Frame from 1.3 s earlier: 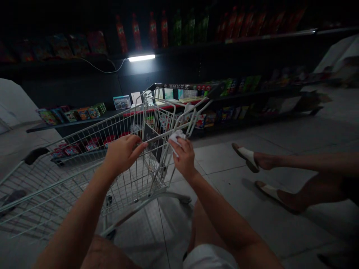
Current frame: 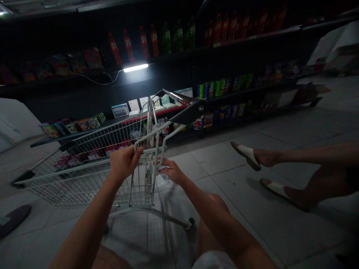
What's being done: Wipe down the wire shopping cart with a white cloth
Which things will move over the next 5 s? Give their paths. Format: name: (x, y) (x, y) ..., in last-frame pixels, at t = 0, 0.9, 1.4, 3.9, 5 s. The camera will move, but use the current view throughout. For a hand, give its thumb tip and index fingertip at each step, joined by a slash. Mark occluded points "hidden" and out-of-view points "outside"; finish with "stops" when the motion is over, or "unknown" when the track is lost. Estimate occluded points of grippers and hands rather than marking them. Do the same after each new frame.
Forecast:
wire shopping cart: (115, 164) (118, 157) (118, 158) (115, 155) (136, 156)
white cloth: (164, 172) (128, 160) (116, 167) (99, 119) (150, 139)
left hand: (140, 149)/(136, 158) (97, 177)/(68, 171) (102, 197)/(80, 191) (87, 143)/(82, 146) (113, 139)/(108, 134)
right hand: (160, 169)/(154, 165) (133, 169)/(126, 160) (119, 176)/(108, 171) (97, 132)/(87, 129) (151, 151)/(144, 142)

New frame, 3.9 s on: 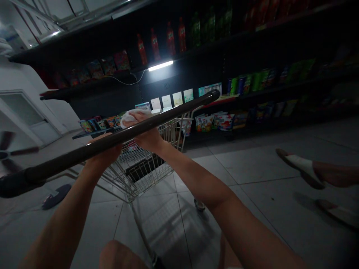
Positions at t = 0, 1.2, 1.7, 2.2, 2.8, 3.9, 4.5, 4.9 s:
wire shopping cart: (143, 153) (162, 156) (163, 155) (163, 155) (163, 154) hidden (158, 154) (159, 156)
white cloth: (131, 118) (178, 139) (179, 152) (200, 136) (197, 134) (139, 163) (173, 169) (184, 157)
left hand: (120, 140)/(115, 142) (142, 138)/(137, 133) unknown
right hand: (129, 131)/(121, 127) (178, 152)/(171, 142) (178, 158)/(171, 156) (198, 145)/(190, 136) (193, 142)/(187, 131) (139, 171)/(132, 167) (174, 175)/(167, 174) (183, 164)/(178, 154)

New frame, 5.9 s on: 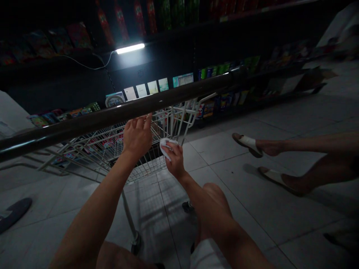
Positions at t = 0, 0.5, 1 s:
white cloth: (166, 146) (165, 140) (177, 138)
right hand: (166, 154)/(159, 145) (166, 147)/(158, 138) (173, 145)/(170, 133)

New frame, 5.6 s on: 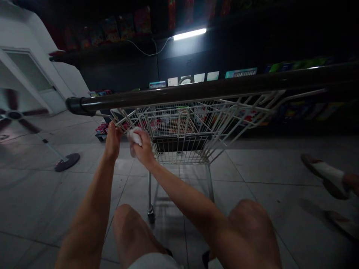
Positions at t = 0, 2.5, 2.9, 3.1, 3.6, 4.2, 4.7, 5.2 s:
wire shopping cart: hidden (190, 127) (192, 124) (191, 124) (186, 124) (179, 127) (168, 129) (165, 129)
white cloth: (135, 138) (222, 136) (252, 134) (236, 139) (270, 112) (246, 108) (248, 96) (179, 106)
right hand: (136, 143)/(135, 134) (223, 135)/(229, 128) (248, 138)/(256, 128) (235, 140)/(238, 131) (267, 116)/(280, 97) (242, 118)/(246, 98) (242, 118)/(238, 97) (182, 125)/(173, 111)

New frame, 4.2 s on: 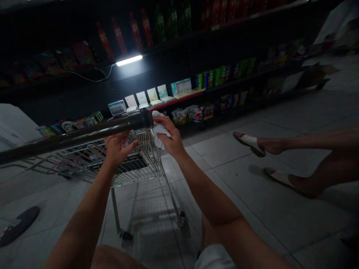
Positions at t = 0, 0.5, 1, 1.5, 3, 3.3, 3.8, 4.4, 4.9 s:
wire shopping cart: (121, 153) (114, 157) (105, 161) (103, 162) (101, 167) (98, 166) (107, 163) (110, 163) (107, 166)
white cloth: (159, 129) (135, 131) (101, 144) (120, 143) (139, 194) (96, 162) (139, 188) (133, 185) (128, 175)
left hand: (136, 141)/(131, 133) (105, 151)/(105, 142) (112, 165)/(102, 152) (107, 163)/(96, 157) (60, 200)/(29, 205) (91, 182)/(90, 181) (105, 153)/(98, 155) (96, 158)/(90, 161) (95, 159)/(92, 164)
right hand: (161, 135)/(155, 122) (140, 146)/(126, 135) (111, 156)/(92, 151) (124, 151)/(112, 142) (140, 198)/(134, 193) (101, 182)/(89, 175) (139, 193)/(133, 183) (135, 189)/(128, 181) (129, 185)/(120, 183)

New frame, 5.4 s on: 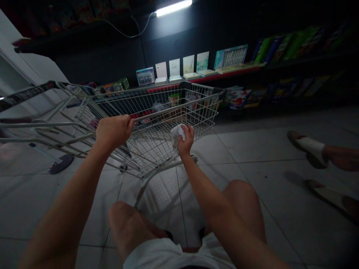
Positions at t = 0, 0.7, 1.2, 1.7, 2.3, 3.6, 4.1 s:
white cloth: (178, 134) (173, 122) (167, 120) (176, 110) (181, 155) hidden (166, 155)
left hand: (133, 121)/(127, 125) (134, 121)/(126, 125) (134, 121)/(126, 125) (134, 121)/(126, 125) (130, 125)/(122, 129) (132, 123)/(123, 128) (130, 125)/(120, 130)
right hand: (178, 138)/(179, 127) (174, 132)/(170, 122) (163, 130)/(158, 121) (175, 121)/(169, 111) (183, 158)/(181, 150) unknown

